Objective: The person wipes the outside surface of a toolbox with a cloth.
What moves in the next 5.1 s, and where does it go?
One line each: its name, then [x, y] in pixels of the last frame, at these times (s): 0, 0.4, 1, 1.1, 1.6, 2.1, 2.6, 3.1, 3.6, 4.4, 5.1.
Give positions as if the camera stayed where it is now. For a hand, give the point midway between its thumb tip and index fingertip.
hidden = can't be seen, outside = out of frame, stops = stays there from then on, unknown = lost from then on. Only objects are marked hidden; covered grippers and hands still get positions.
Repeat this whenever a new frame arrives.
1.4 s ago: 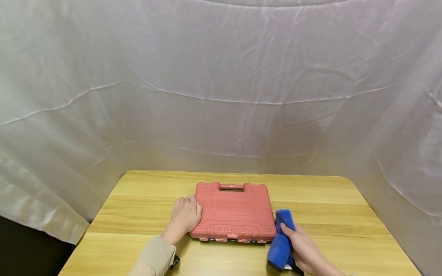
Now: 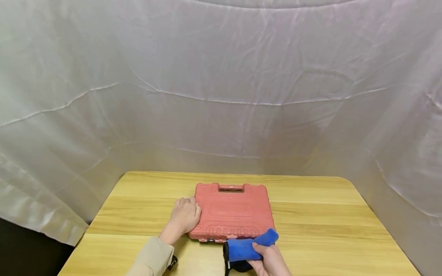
blue cloth with black trim: [249, 249] [223, 248] [204, 247] [202, 247] [201, 246] [208, 248] [225, 247] [248, 247] [262, 248] [273, 249] [259, 249]
right hand: [259, 239] [231, 239] [211, 237] [209, 236] [210, 238] [221, 241] [241, 241] [263, 242] [276, 243] [284, 244] [271, 245]

